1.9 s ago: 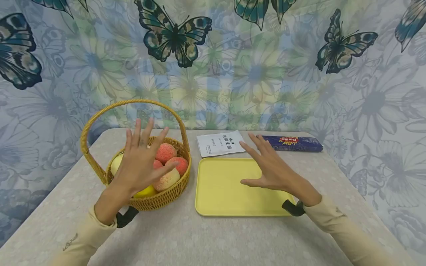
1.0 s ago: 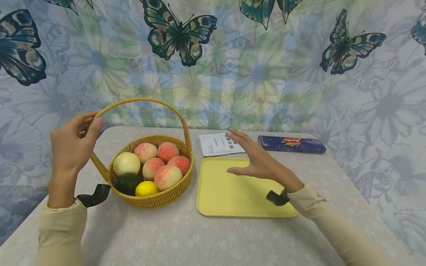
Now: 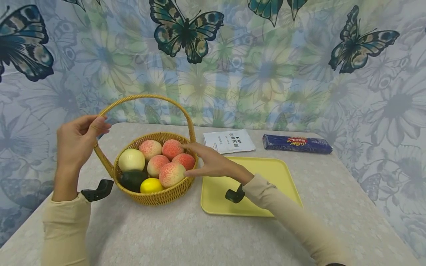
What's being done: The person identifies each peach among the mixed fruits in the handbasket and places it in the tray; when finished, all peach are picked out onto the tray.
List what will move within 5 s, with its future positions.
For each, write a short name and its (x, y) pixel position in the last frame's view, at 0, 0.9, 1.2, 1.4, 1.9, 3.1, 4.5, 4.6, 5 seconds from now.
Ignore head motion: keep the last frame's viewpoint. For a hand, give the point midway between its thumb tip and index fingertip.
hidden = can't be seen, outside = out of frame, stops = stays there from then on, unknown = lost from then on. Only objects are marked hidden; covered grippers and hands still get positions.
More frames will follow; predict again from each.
pink and cream peach: (172, 175) (172, 175) (171, 175) (172, 175) (171, 175) (186, 158) (221, 155) (222, 156) (223, 160)
right hand: (176, 160) (160, 170) (160, 172) (161, 172) (161, 173) (179, 155) (216, 151) (216, 152) (217, 157)

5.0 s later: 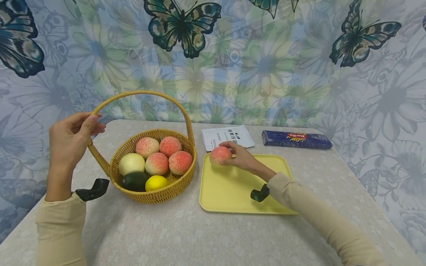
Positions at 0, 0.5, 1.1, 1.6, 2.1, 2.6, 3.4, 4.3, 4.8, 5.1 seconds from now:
pink and cream peach: (220, 157) (218, 161) (218, 161) (218, 161) (216, 166) stops
right hand: (214, 154) (212, 157) (213, 156) (213, 157) (212, 147) (200, 144) (169, 151) (169, 160) (173, 163) (173, 164)

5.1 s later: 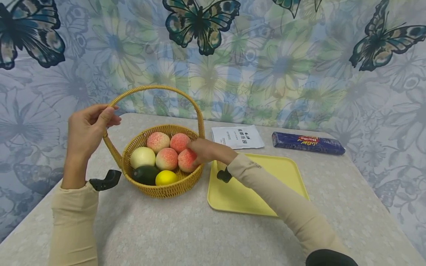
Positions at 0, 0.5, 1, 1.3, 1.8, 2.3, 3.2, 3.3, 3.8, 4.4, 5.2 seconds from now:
reddish pink peach: (189, 160) (187, 157) (188, 149) (191, 150) (194, 148) (199, 151) (221, 151) (225, 151) (240, 150) (250, 154) (254, 157)
right hand: (184, 160) (180, 155) (180, 147) (182, 146) (186, 145) (192, 147) (216, 149) (220, 148) (234, 148) (244, 151) (249, 154)

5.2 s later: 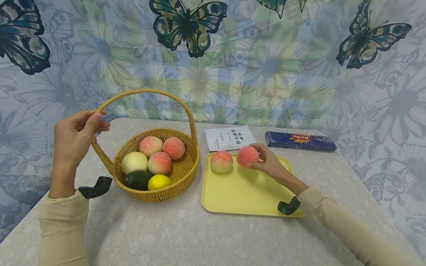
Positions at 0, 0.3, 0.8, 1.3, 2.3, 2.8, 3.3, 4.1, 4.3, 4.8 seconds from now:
right hand: (242, 155) (244, 157) (243, 160) (245, 159) (243, 158) (244, 158) (244, 153) (216, 147) (206, 147) (184, 149)

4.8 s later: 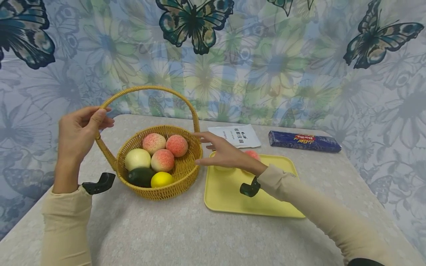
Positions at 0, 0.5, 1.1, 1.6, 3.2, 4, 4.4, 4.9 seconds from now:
right hand: (188, 147) (172, 143) (157, 141) (153, 142) (151, 148) (152, 160) stops

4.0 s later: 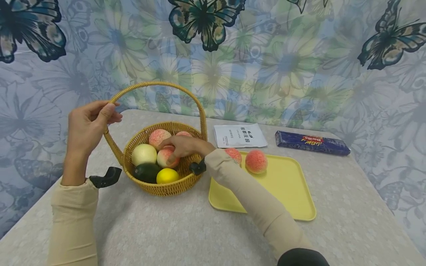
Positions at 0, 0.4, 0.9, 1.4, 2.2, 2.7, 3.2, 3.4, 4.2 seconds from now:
pink and cream peach: (168, 157) (168, 159) (168, 159) (169, 158) (173, 156) (175, 154) (178, 152) (182, 151) (194, 151)
right hand: (158, 155) (161, 154) (160, 156) (160, 153) (163, 151) (165, 150) (170, 148) (173, 147) (187, 147)

